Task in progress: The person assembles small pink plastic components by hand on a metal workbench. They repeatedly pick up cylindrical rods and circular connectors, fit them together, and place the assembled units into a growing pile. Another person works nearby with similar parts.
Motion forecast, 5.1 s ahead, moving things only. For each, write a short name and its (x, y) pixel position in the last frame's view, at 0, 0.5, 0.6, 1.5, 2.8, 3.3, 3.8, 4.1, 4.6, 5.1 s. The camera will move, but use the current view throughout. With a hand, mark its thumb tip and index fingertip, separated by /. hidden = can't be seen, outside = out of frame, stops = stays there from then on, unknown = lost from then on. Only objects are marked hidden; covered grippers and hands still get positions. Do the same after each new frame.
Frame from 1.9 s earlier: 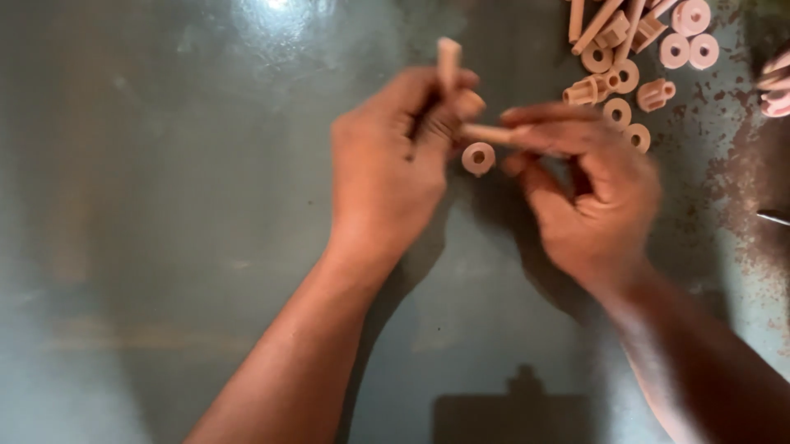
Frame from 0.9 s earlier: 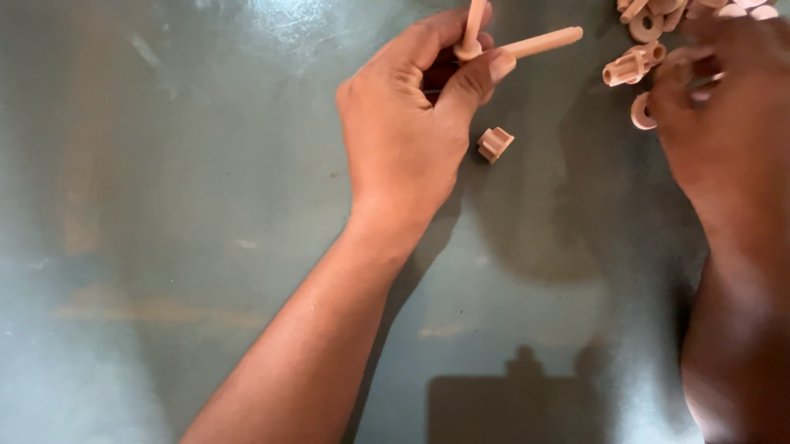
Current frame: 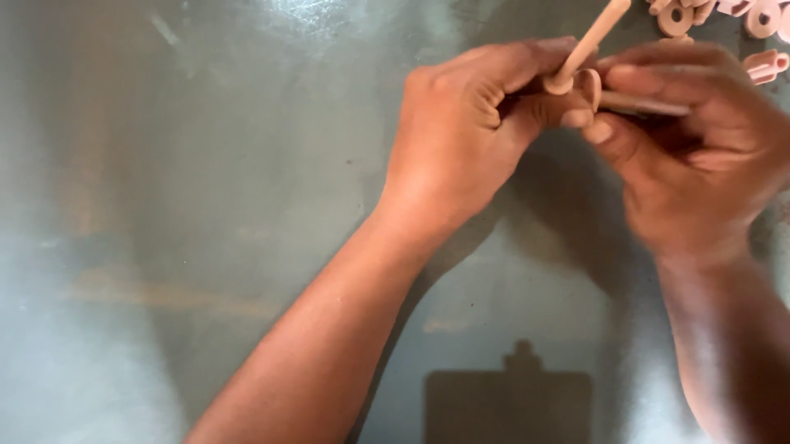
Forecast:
pink L-shaped hinge bolt: (590, 94) (484, 16) (470, 22) (487, 75) (483, 70) (490, 74) (502, 80) (498, 62) (501, 68) (519, 80)
pink ribbed plastic nut: (515, 140) (515, 140) (515, 140) (586, 71) (554, 70) (542, 82) (537, 91) (536, 77) (538, 80) (562, 89)
pink flat plastic washer: (591, 90) (467, 35) (446, 25) (465, 84) hidden hidden hidden hidden hidden (493, 85)
left hand: (576, 95)/(581, 39) (472, 20)/outside (458, 20)/outside (487, 92)/(476, 75) (472, 82)/(463, 73) (472, 82)/(462, 74) (481, 98)/(477, 87) (487, 73)/(474, 67) (485, 82)/(477, 73) (442, 55)/(480, 53)
right hand: (589, 111)/(630, 78) (509, 145)/(583, 82) (463, 180)/(501, 125) (561, 95)/(576, 76) (619, 91)/(570, 81) (559, 138)/(529, 104) (510, 115)/(503, 106) (519, 119)/(526, 70) (522, 99)/(506, 105) (511, 109)/(506, 123)

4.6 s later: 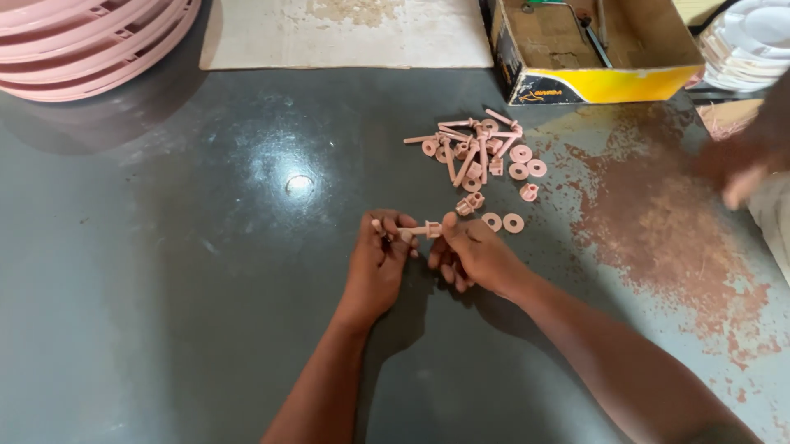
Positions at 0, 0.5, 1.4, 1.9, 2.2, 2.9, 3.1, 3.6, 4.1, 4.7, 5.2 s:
pink L-shaped hinge bolt: (405, 231) (417, 240) (293, 307) (203, 361) stops
pink L-shaped hinge bolt: hidden hidden hidden hidden hidden hidden (467, 141) (401, 283) (383, 286) (400, 293) (384, 293)
pink ribbed plastic nut: (433, 229) (442, 239) (324, 322) (233, 388) stops
pink ribbed plastic nut: hidden hidden (489, 233) (507, 284) (507, 284) (507, 284) (507, 284) (507, 284) (507, 284) (507, 284) (471, 294)
pink flat plastic washer: hidden (408, 242) (291, 310) (212, 356) stops
pink flat plastic washer: hidden hidden hidden hidden (442, 265) (436, 263) (436, 263) (444, 257) (465, 268) (417, 275) hidden
left hand: (406, 235)/(398, 232) (355, 243)/(381, 233) (309, 302)/(311, 277) (420, 308)/(417, 298) (414, 292)/(407, 286) (406, 277)/(405, 276) (407, 274)/(408, 272) (397, 261)/(403, 251) (393, 258)/(397, 263) (413, 275)/(413, 249) (397, 277)/(402, 275)
right hand: (436, 237)/(432, 240) (428, 247)/(433, 254) (512, 206)/(502, 194) (481, 190)/(480, 190) (455, 268)/(459, 263) (465, 168)/(498, 152) (486, 152)/(513, 146) (444, 255)/(450, 238) (461, 267)/(462, 239) (421, 278)/(422, 254) (472, 287)/(465, 269)

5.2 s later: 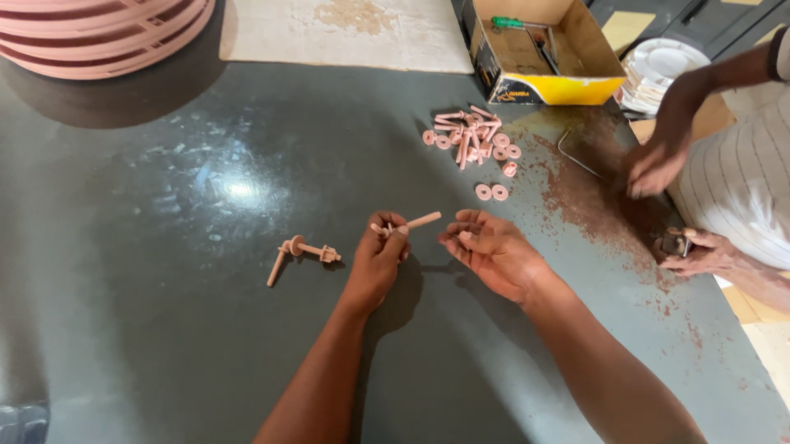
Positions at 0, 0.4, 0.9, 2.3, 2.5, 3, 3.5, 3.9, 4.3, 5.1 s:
pink L-shaped hinge bolt: (402, 228) (413, 237) (426, 241) (421, 240) (417, 226) (328, 323) stops
pink L-shaped hinge bolt: hidden hidden hidden hidden hidden hidden (435, 179) (434, 225) (411, 233) (411, 235)
pink L-shaped hinge bolt: hidden hidden hidden hidden hidden hidden (421, 171) (439, 176) stops
pink ribbed plastic nut: (465, 236) (457, 229) (456, 237) (447, 236) (440, 224) (357, 289) stops
pink ribbed plastic nut: hidden hidden hidden hidden hidden hidden (416, 192) (438, 273) stops
pink ribbed plastic nut: hidden hidden hidden hidden hidden hidden (373, 168) (365, 183) stops
left hand: (403, 228)/(406, 227) (410, 236)/(409, 236) (417, 240)/(414, 239) (416, 234)/(417, 232) (419, 261)/(440, 242) (435, 269)/(438, 256) (413, 230)/(410, 212) (421, 236)/(398, 201) (411, 226)/(415, 225) (414, 228)/(411, 228)
right hand: (465, 232)/(458, 220) (458, 229)/(458, 222) (466, 223)/(448, 245) (449, 239)/(443, 220) (432, 219)/(426, 219) (462, 162)/(462, 147) (452, 205)/(447, 200) (479, 227)/(476, 220) (506, 201)/(495, 200) (499, 210)/(511, 200)

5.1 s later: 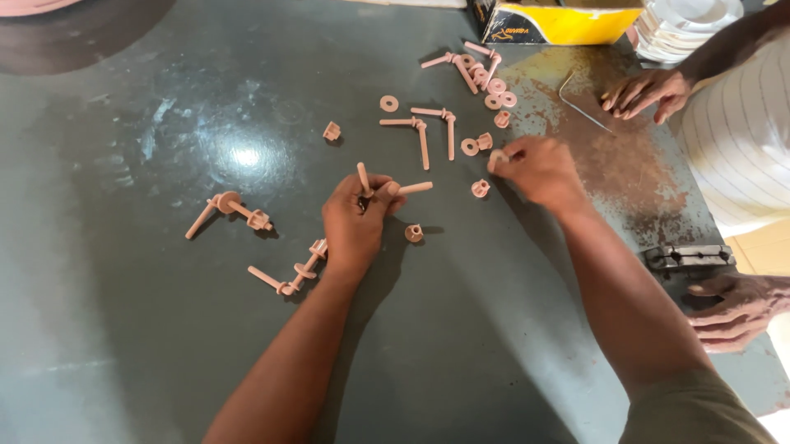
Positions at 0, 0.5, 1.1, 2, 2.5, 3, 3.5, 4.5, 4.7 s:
pink L-shaped hinge bolt: (388, 192) (385, 191) (385, 190) (396, 190) (398, 189) (386, 188) (391, 203) (271, 178) (262, 188)
pink ribbed plastic nut: hidden hidden hidden (442, 186) (443, 185) (424, 184) (425, 202) (314, 168) (308, 171)
pink flat plastic washer: (497, 162) (431, 179) hidden hidden hidden hidden hidden (295, 172) (282, 180)
left hand: (391, 184)/(389, 185) (388, 183)/(387, 185) (399, 186)/(394, 170) (399, 192)/(394, 186) (401, 192)/(394, 184) (388, 195)/(387, 187) (392, 204)/(390, 196) (406, 199)/(410, 192) (407, 199)/(411, 192)
right hand: (491, 167)/(505, 157) (435, 196)/(432, 169) (403, 207)/(403, 181) (442, 195)/(432, 175) (506, 171)/(487, 161) (466, 194)/(452, 186) (427, 194)/(418, 205) (320, 174)/(309, 156) (312, 181)/(296, 161)

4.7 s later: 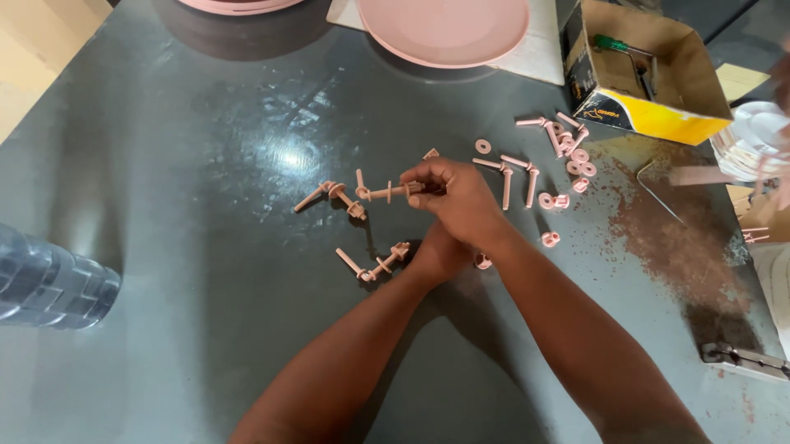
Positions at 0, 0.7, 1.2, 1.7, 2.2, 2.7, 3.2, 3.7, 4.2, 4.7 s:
pink L-shaped hinge bolt: (373, 194) (320, 248) stops
pink L-shaped hinge bolt: (505, 169) (505, 169) (457, 209) (436, 201) (436, 201) (462, 210) (462, 202) (473, 220) (472, 229) (469, 227)
pink ribbed plastic nut: (413, 189) (358, 246) stops
pink ribbed plastic nut: (483, 260) (483, 260) (483, 260) (483, 260) (483, 260) (483, 260) (483, 260) (522, 224) (517, 234) (513, 232)
pink flat plastic washer: (390, 191) (340, 247) stops
pink flat plastic washer: (483, 147) (483, 147) (483, 147) (494, 131) (508, 109) (501, 202) hidden hidden hidden hidden
left hand: (480, 235)/(486, 230) (460, 209)/(461, 198) (456, 207)/(461, 193) (439, 200)/(436, 201) (440, 198)/(443, 196) (468, 210)/(470, 210) (461, 200)/(466, 197) (473, 221)/(474, 219) stops
right hand: (411, 198)/(403, 179) (498, 216)/(499, 206) (493, 214)/(486, 206) (480, 168)/(474, 166) (518, 107)/(508, 92) (502, 202)/(496, 189) (502, 239)/(510, 210) (519, 234)/(520, 221) (516, 241)/(514, 222) (549, 248)/(531, 300)

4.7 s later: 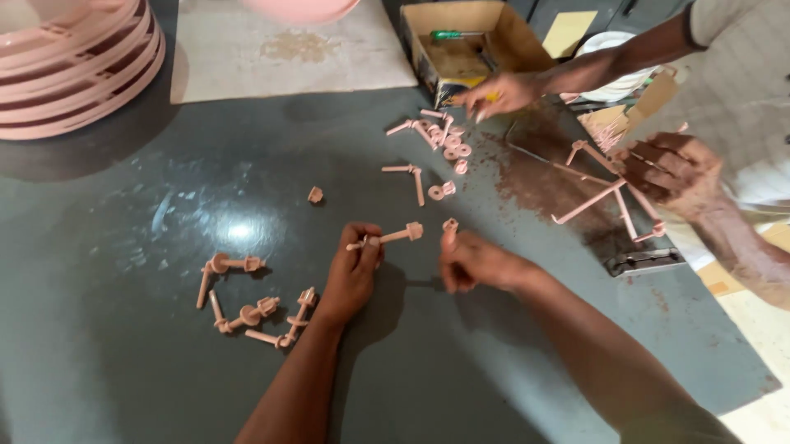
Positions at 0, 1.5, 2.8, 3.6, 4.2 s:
pink L-shaped hinge bolt: (375, 241) (283, 283) (273, 286) stops
pink L-shaped hinge bolt: (413, 170) (413, 170) (371, 233) (366, 231) (355, 223)
pink ribbed plastic nut: (413, 231) (321, 283) (311, 286) stops
pink flat plastic washer: hidden (297, 282) (277, 281) (277, 281) hidden
pink flat plastic washer: (436, 192) (436, 192) (426, 202) (404, 249) hidden
left hand: (375, 239)/(379, 237) (402, 260)/(397, 235) (367, 226)/(373, 221) (356, 222)/(362, 217) (351, 217)/(356, 214)
right hand: (448, 233)/(455, 285) (321, 267)/(321, 243) (434, 202)/(434, 203) (411, 219)/(399, 210) (424, 361)/(406, 340)

